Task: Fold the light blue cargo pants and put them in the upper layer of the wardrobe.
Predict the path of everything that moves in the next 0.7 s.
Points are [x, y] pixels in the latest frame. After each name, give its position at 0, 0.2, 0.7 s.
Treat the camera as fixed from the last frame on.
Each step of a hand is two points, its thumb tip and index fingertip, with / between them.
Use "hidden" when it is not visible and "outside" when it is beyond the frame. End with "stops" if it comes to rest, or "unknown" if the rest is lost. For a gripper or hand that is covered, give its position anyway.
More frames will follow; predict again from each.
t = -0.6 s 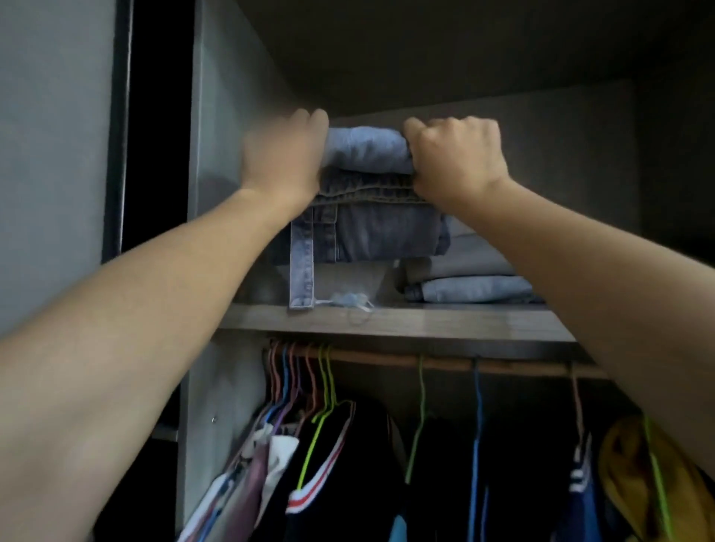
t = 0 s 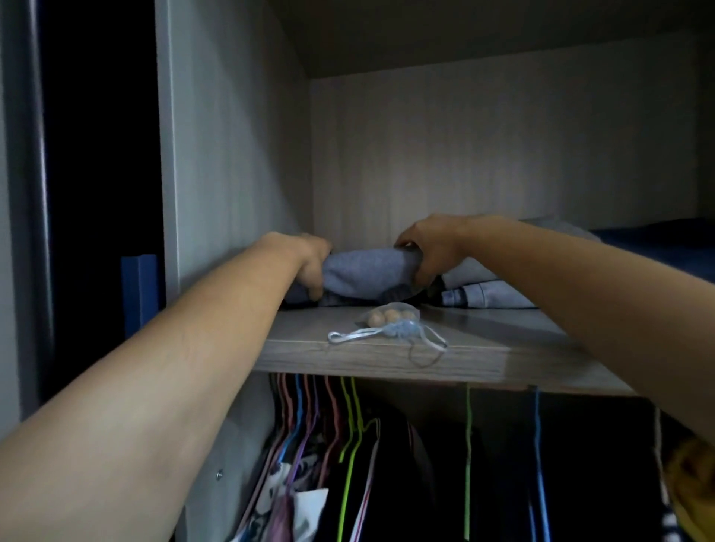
left hand: [316, 307]/[318, 275] [310, 275]/[319, 246] [314, 294]/[309, 278]
right hand: [419, 290]/[400, 257] [406, 257]/[401, 242] [421, 301]/[396, 277]

